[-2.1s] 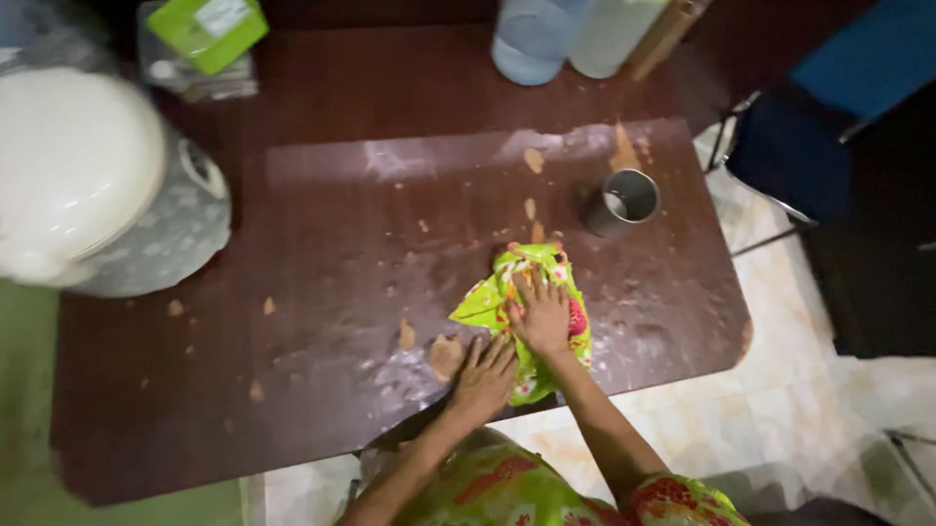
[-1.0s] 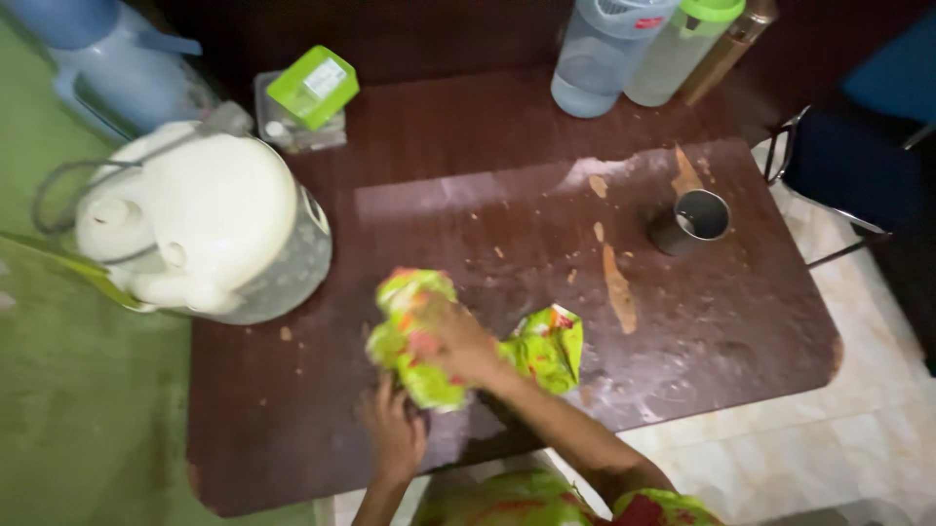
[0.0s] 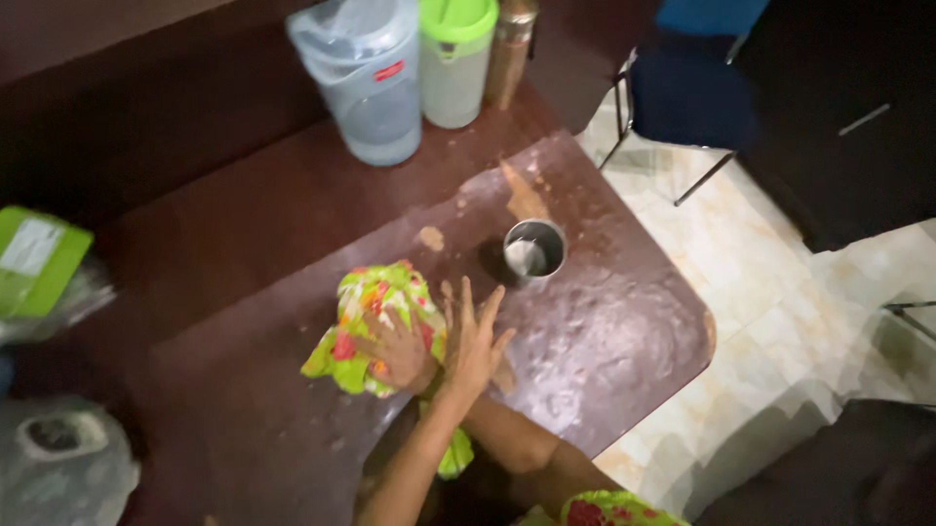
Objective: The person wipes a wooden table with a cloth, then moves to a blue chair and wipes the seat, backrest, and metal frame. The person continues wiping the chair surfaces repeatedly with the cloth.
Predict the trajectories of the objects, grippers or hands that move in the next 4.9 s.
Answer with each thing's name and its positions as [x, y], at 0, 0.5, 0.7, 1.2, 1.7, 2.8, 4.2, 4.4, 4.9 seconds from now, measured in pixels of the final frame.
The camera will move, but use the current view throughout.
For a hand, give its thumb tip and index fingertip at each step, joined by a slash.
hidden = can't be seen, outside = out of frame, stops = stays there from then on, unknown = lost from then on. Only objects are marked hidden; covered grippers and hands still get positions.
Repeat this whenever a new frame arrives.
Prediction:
green floral cloth: [377, 329] [375, 341] [311, 386] [398, 228] [520, 154] [664, 488] [577, 321] [635, 324] [578, 399]
metal cup: [532, 251] [517, 257] [491, 256] [347, 232] [337, 223] [327, 213] stops
left hand: [512, 332]/[498, 287] [515, 287]/[504, 273] [483, 286]/[470, 276] [350, 253]/[334, 248] [361, 230]/[343, 230] [606, 492]/[612, 494] [596, 396]/[582, 359] [628, 408]/[627, 376] outside/[548, 518]
right hand: [369, 368]/[350, 338] [383, 368]/[356, 344] [356, 342]/[327, 319] [375, 250]/[359, 220] [500, 154]/[504, 128] [723, 432]/[744, 421] [587, 355]/[574, 319] [642, 340]/[632, 311] [608, 450]/[571, 422]

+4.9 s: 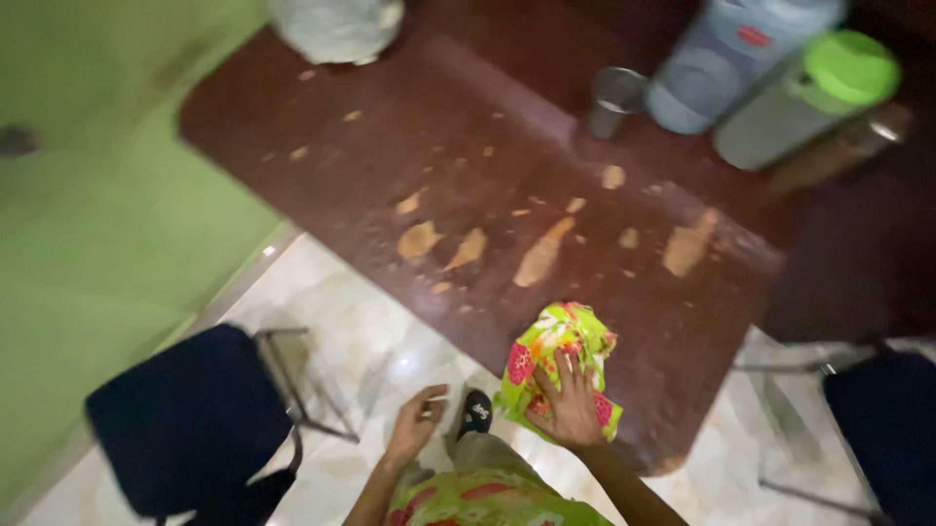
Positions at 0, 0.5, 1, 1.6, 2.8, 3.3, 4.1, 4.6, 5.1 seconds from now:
green floral cloth: [559, 365] [451, 332] outside outside outside [268, 495] [280, 366] [294, 325] [292, 290]
dark navy padded chair: [197, 431] [197, 431] outside outside [205, 452] [294, 366] [275, 298] [262, 271] [255, 246]
left hand: [440, 406]/[444, 391] outside outside outside outside [167, 456]/[127, 457] [243, 348]/[208, 338] [260, 309]/[225, 298] [262, 275]/[241, 271]
right hand: [528, 412]/[536, 366] [442, 383]/[424, 348] outside outside outside outside/[273, 513] [301, 397]/[278, 353] [309, 345]/[295, 307] [306, 315]/[291, 286]

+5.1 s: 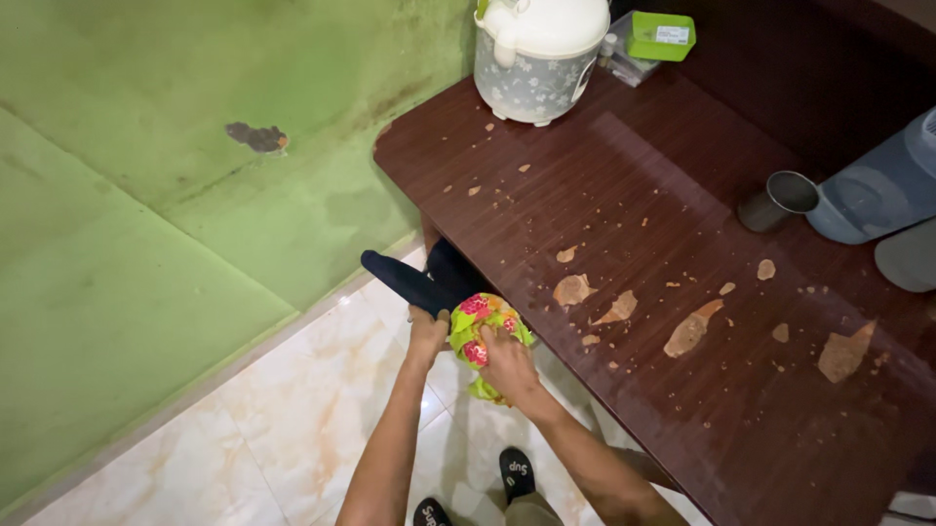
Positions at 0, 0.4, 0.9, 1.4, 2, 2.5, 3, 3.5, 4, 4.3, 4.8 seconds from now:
green floral cloth: [483, 336] [486, 344] [483, 326] [475, 327] [504, 417] [484, 408] [466, 379] [395, 428] [352, 486] [366, 475] [444, 424]
dark navy padded chair: [433, 283] [433, 288] [430, 268] [430, 266] [451, 279] [453, 298] [462, 287] [440, 312] [423, 346] [440, 345] [478, 323]
left hand: [446, 313]/[424, 304] [448, 314]/[415, 305] [447, 293]/[415, 285] [443, 284]/[414, 277] [409, 349]/[390, 332] [408, 312]/[378, 268] [403, 253]/[403, 224] [365, 285]/[370, 260] [338, 329]/[344, 299] [344, 329]/[353, 294] [399, 291]/[405, 262]
right hand: [489, 363]/[483, 332] [484, 368]/[482, 341] [483, 352]/[480, 326] [480, 347]/[482, 320] [509, 410]/[512, 374] [486, 389]/[519, 340] [481, 364]/[505, 337] [423, 411]/[446, 383] [384, 473]/[412, 459] [401, 465]/[441, 455] [476, 416]/[511, 403]

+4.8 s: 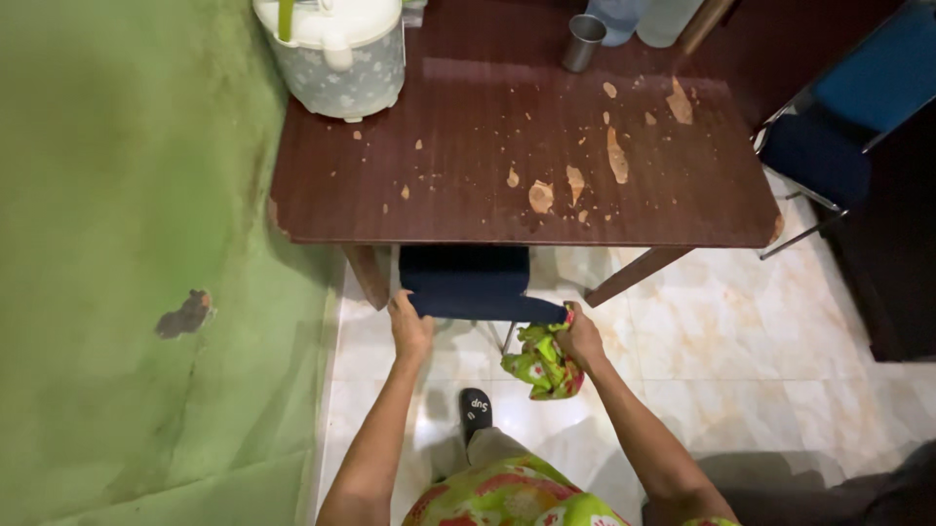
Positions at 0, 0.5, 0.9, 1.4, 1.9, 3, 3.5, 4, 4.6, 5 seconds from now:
green floral cloth: [544, 359] [530, 280] [528, 273] [527, 279] [513, 300] [554, 373] [627, 418] [687, 420] [721, 357] [747, 313]
dark navy padded chair: [468, 289] [466, 247] [461, 246] [457, 253] [470, 245] [470, 245] [470, 245] [470, 245] hidden hidden
left hand: [425, 315]/[408, 291] [414, 246]/[397, 225] [413, 242]/[398, 218] [415, 237]/[389, 207] [435, 229]/[433, 200] [437, 225]/[434, 217] [467, 249]/[454, 219] [585, 254]/[575, 200] [693, 205]/[703, 154] [733, 176]/[746, 129]
right hand: [559, 331]/[566, 302] [543, 252]/[553, 233] [539, 251]/[550, 229] [533, 254]/[549, 231] [531, 291]/[542, 259] [569, 363]/[592, 346] [642, 411]/[664, 394] [701, 422]/[724, 399] [736, 358]/[763, 348] [761, 320]/[793, 315]

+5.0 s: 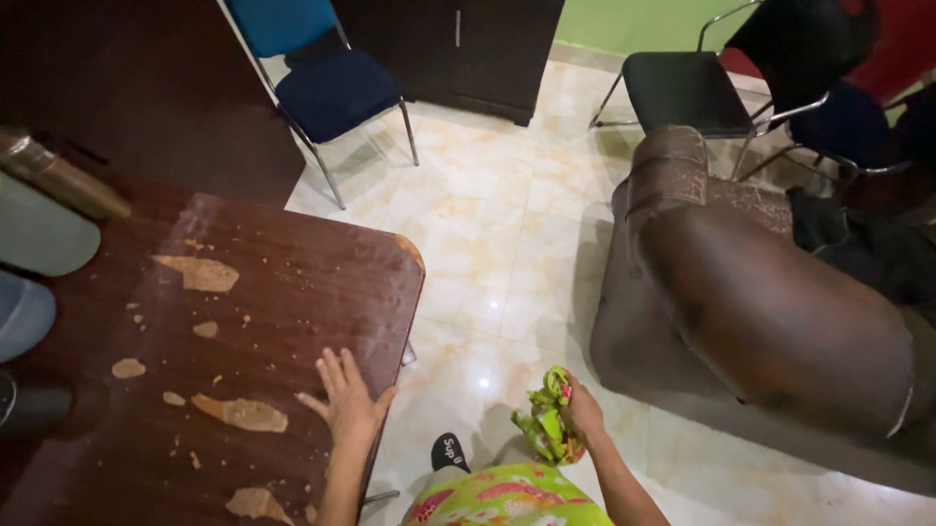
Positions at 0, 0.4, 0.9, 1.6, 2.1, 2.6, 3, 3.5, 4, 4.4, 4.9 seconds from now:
green floral cloth: [550, 419] [523, 346] [529, 262] [524, 183] [494, 100] [476, 45] outside outside outside outside outside
metal-framed chair with bright blue backrest: [325, 76] [325, 76] [325, 76] [325, 76] [325, 76] [325, 76] [325, 76] [325, 76] [325, 76] [325, 76] outside
left hand: [394, 393]/[340, 352] [419, 319]/[376, 277] [426, 262]/[390, 249] [388, 179]/[358, 165] [375, 114]/[347, 97] [385, 78]/[355, 56] [414, 22]/[384, 2] outside outside outside outside
right hand: [562, 412]/[564, 369] [534, 340]/[535, 305] [524, 249]/[522, 229] [527, 174]/[526, 153] [504, 88]/[504, 69] [484, 36]/[482, 15] outside outside outside outside outside

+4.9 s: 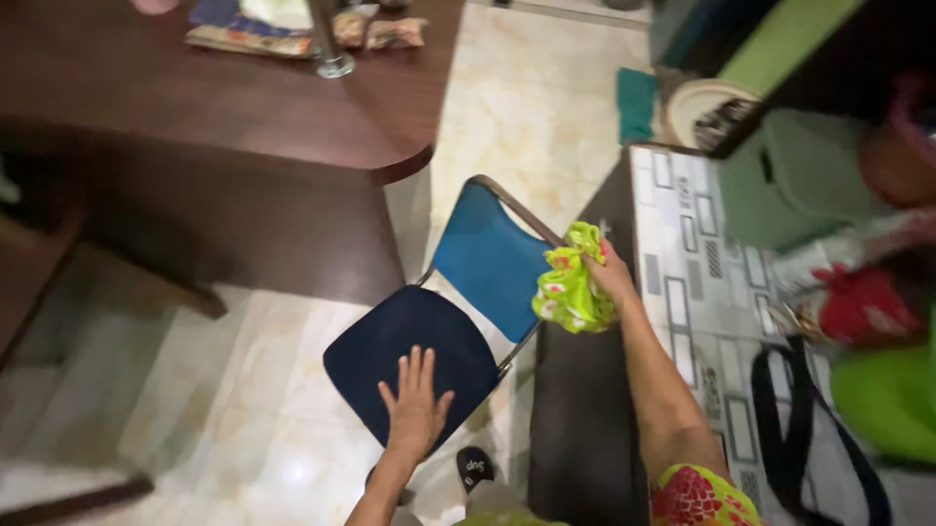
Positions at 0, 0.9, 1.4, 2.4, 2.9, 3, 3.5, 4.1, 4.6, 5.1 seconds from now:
green floral cloth: [573, 283] [491, 346] outside outside outside outside outside outside outside outside
metal-framed chair with bright blue backrest: [450, 319] [353, 381] [238, 525] outside outside outside outside outside outside outside
left hand: [449, 393]/[427, 351] [416, 407]/[380, 395] outside outside outside outside outside outside outside outside
right hand: [583, 254]/[592, 236] [468, 324]/[459, 320] outside outside outside outside outside outside outside outside

